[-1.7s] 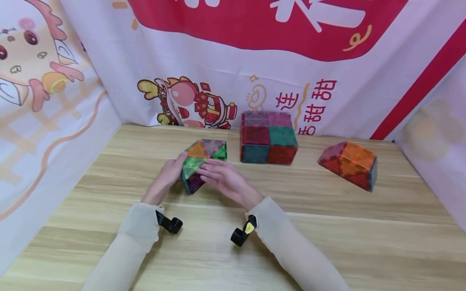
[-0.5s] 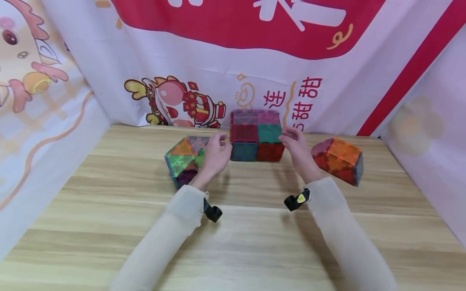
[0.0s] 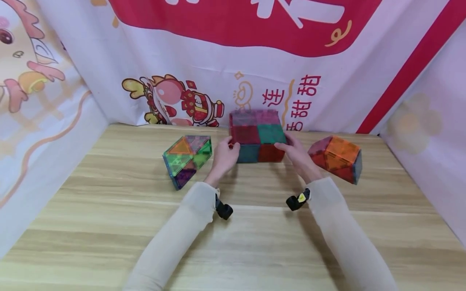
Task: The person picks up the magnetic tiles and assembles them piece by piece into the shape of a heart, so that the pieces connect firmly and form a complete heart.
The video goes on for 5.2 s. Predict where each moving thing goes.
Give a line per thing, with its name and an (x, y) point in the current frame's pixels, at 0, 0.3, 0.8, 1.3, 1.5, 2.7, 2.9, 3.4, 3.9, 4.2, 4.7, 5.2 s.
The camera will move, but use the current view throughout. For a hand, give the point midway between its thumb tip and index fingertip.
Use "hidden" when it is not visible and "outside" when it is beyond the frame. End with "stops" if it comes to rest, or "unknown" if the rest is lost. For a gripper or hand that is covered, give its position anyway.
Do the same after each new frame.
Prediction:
green, orange and purple trapezoid tile block: (187, 158) (187, 158) (187, 158) (187, 158) (188, 158) (204, 158) (205, 155) (208, 152) stops
multicolored square magnetic tile box: (257, 136) (263, 147) (264, 165) (265, 166) (264, 166) (245, 155) (243, 150) (241, 142) stops
red and orange trapezoid tile block: (337, 158) (337, 158) (337, 158) (337, 158) (337, 158) (337, 158) (337, 158) (337, 158) (337, 158) (337, 158) (335, 158) (324, 164)
left hand: (232, 139) (236, 153) (231, 175) (168, 148) (168, 148) (195, 151) (195, 149) (200, 149) (201, 152) (202, 153) (216, 159) (269, 174)
right hand: (274, 137) (282, 148) (290, 164) (287, 158) (286, 158) (264, 146) (263, 138) (262, 130) (281, 136) (314, 134) (341, 153) (330, 159)

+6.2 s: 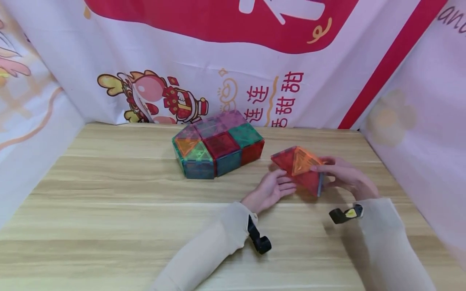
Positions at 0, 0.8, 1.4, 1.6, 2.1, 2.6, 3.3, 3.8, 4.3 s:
green, orange and purple trapezoid tile block: (193, 151) (193, 151) (193, 151) (193, 151) (193, 151) (196, 151) (202, 172) (217, 186) (224, 188)
multicolored square magnetic tile box: (228, 141) (228, 141) (228, 141) (228, 141) (228, 141) (228, 141) (224, 146) (221, 150) (223, 151)
red and orange trapezoid tile block: (300, 169) (298, 177) (284, 179) (277, 181) (264, 171) (259, 170) (255, 164) (261, 153) (262, 150)
left hand: (284, 172) (284, 169) (266, 168) (255, 167) (244, 155) (181, 125) (182, 152) (187, 171) (189, 130)
right hand: (309, 162) (305, 178) (290, 172) (282, 173) (271, 167) (261, 167) (258, 165) (262, 157) (248, 189)

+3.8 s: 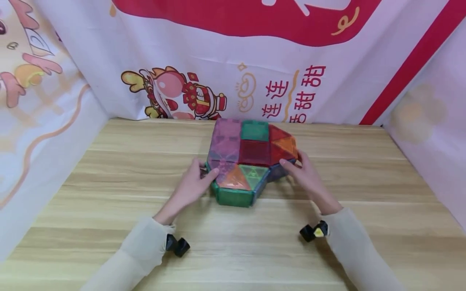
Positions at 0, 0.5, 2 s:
green, orange and purple trapezoid tile block: (237, 181) (243, 184) (294, 153)
multicolored square magnetic tile box: (241, 145) (242, 147) (256, 171)
red and orange trapezoid tile block: (282, 150) (283, 146) (237, 140)
left hand: (208, 166) (209, 125) (231, 181)
right hand: (283, 154) (269, 185) unknown

